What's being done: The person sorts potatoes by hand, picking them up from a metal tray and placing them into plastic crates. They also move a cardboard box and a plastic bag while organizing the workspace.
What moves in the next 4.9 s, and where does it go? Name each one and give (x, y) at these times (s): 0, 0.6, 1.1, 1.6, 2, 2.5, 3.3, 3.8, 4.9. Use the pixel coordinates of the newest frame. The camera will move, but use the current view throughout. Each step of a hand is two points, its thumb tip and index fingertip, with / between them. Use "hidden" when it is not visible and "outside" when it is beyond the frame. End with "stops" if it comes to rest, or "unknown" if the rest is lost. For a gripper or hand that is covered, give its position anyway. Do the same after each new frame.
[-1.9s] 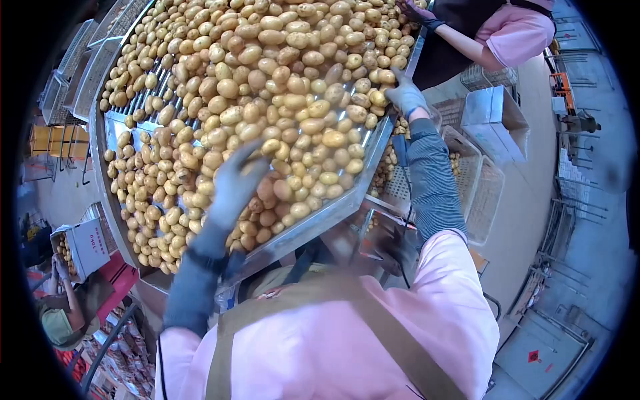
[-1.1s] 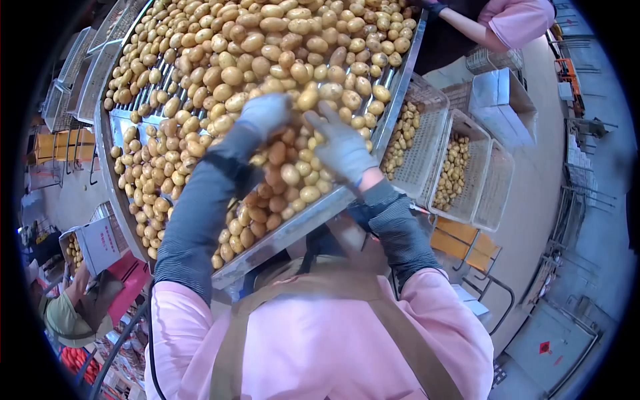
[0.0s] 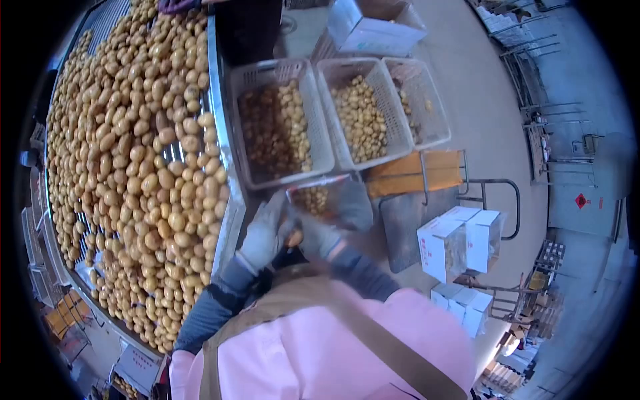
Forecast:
large yellow potato: (309, 60) (409, 9) hidden hidden hidden hidden hidden hidden hidden
handful of potatoes: hidden hidden hidden hidden hidden hidden hidden (136, 244) (161, 259)
left hand: (282, 219)/(278, 192) (199, 249)/(201, 239) (192, 305)/(191, 300) (161, 322)/(157, 316) (146, 296)/(141, 291) (181, 290)/(163, 277) (132, 277)/(137, 273) (137, 252)/(133, 243) (132, 269)/(129, 268)
right hand: (295, 201)/(286, 202) (422, 20)/(418, 20) (206, 244)/(189, 217) (116, 245)/(103, 242) (148, 267)/(146, 264) (232, 277)/(228, 278) (176, 204)/(176, 200) (145, 248)/(143, 243) (150, 267)/(152, 254)

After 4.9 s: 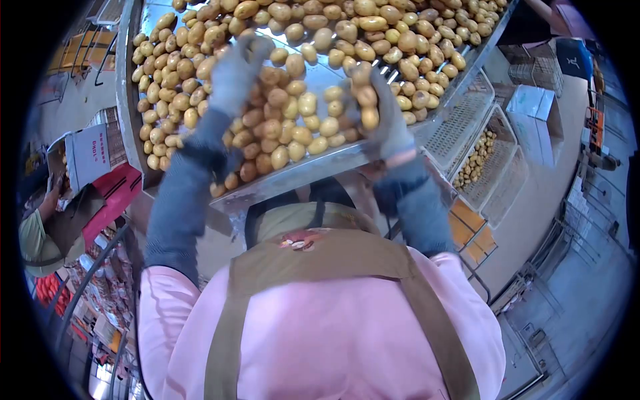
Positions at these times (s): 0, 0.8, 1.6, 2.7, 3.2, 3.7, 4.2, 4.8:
pair of small potatoes: hidden hidden hidden hidden hidden (390, 105) (435, 203) hidden
left hand: (276, 54)/(261, 50) (303, 68)/(302, 59) (341, 101)/(337, 90) (411, 185)/(424, 159) (304, 91)/(302, 76) (312, 70)/(310, 55) (323, 108)/(326, 97) (293, 67)/(295, 60)
right hand: (349, 86)/(346, 76) (365, 142)/(363, 141) (439, 160)/(443, 151) (369, 180)/(373, 165) (417, 126)/(418, 112) (376, 103)/(376, 93) (433, 190)/(430, 181) (307, 115)/(312, 90)

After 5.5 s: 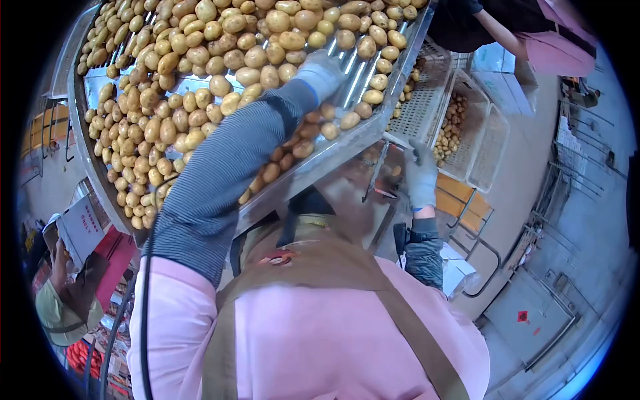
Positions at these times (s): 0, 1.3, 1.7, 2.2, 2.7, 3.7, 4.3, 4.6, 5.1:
handful of small potatoes: hidden (312, 66) (310, 105) (409, 183) (371, 194) hidden hidden hidden hidden
left hand: (325, 82)/(337, 74) (270, 57)/(271, 41) (255, 82)/(246, 70) (318, 143)/(322, 125) (347, 213)/(345, 185) (152, 239)/(152, 224) (139, 238)/(143, 228) (143, 241)/(145, 232) (155, 228)/(150, 226)
right hand: (408, 151)/(411, 141) (319, 63)/(313, 53) (302, 100)/(294, 84) (418, 178)/(409, 172) (380, 194)/(376, 178) (142, 189)/(124, 175) (134, 218)/(119, 211) (184, 232)/(169, 234) (155, 207)/(142, 197)

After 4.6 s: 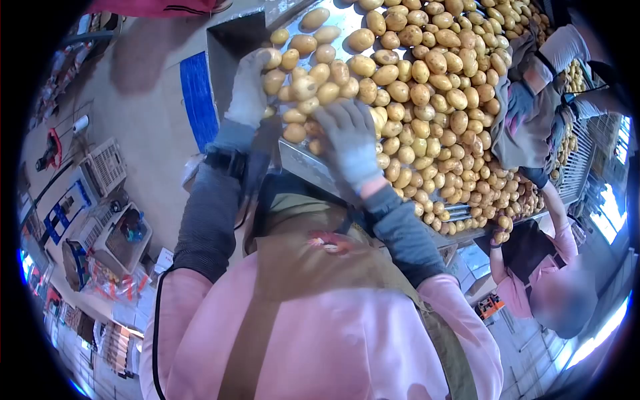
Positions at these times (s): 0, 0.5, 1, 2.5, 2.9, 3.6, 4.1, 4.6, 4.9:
left hand: (264, 54)/(269, 50) (307, 81)/(302, 69) (261, 91)/(270, 72) (292, 62)/(277, 50) (299, 75)/(286, 58) (307, 124)/(312, 99) (324, 84)/(327, 69) (372, 39)/(369, 30) (398, 42)/(403, 39)
right hand: (326, 135)/(320, 114) (350, 85)/(363, 63) (321, 100)/(329, 70) (361, 87)/(367, 62) (345, 142)/(355, 113) (360, 147)/(390, 120) (381, 98)/(409, 77) (387, 77)/(383, 64) (415, 69)/(423, 58)

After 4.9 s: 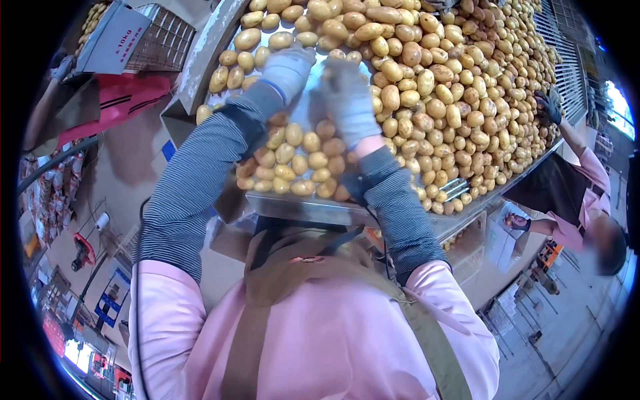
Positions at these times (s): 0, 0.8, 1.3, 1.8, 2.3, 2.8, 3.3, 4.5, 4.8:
handful of small potatoes: (344, 58) (360, 156) (378, 206) (415, 267) (405, 272) hidden hidden hidden hidden
pair of small potatoes: hidden hidden hidden hidden hidden (403, 112) (399, 238) hidden hidden
left hand: (300, 61)/(304, 55) (319, 33)/(332, 22) (384, 203)/(391, 179) (398, 140)/(413, 136) (396, 222)/(404, 207) (351, 106)/(352, 94) (332, 148)/(335, 131) (337, 219)/(339, 206) (332, 198)/(338, 178)
right hand: (318, 80)/(320, 66) (367, 153)/(357, 134) (363, 212)/(375, 192) (419, 268)/(418, 261) (405, 270)/(409, 260) (394, 117)/(410, 105) (387, 246)/(388, 225) (393, 258)/(395, 248) (423, 243)/(434, 233)

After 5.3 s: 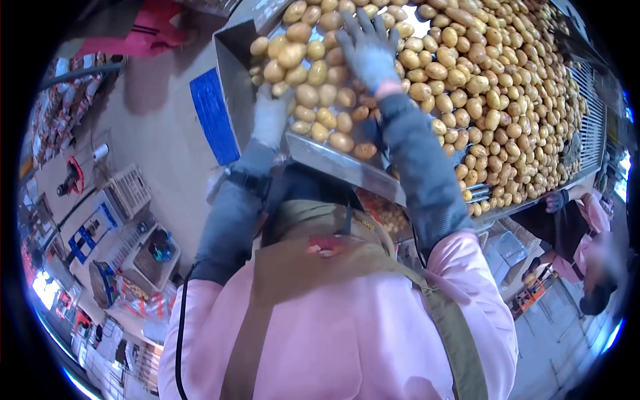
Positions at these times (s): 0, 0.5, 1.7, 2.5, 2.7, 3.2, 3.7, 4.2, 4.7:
oval yellow potato: hidden hidden hidden hidden hidden (414, 175) (423, 194) (474, 233) hidden
left hand: (291, 89)/(279, 83) (300, 96)/(286, 78) (276, 90)/(276, 75) (301, 91)/(279, 59) (312, 81)/(297, 52) (335, 82)/(333, 60) (423, 200)/(439, 182) (457, 157)/(464, 151) (473, 107)/(465, 91)
right hand: (332, 44)/(340, 20) (346, 126)/(343, 100) (352, 46)/(355, 25) (412, 101)/(416, 90) (406, 84)/(419, 65) (398, 175)/(411, 150) (432, 189)/(426, 165) (493, 251)/(490, 244) (487, 123)/(505, 118)

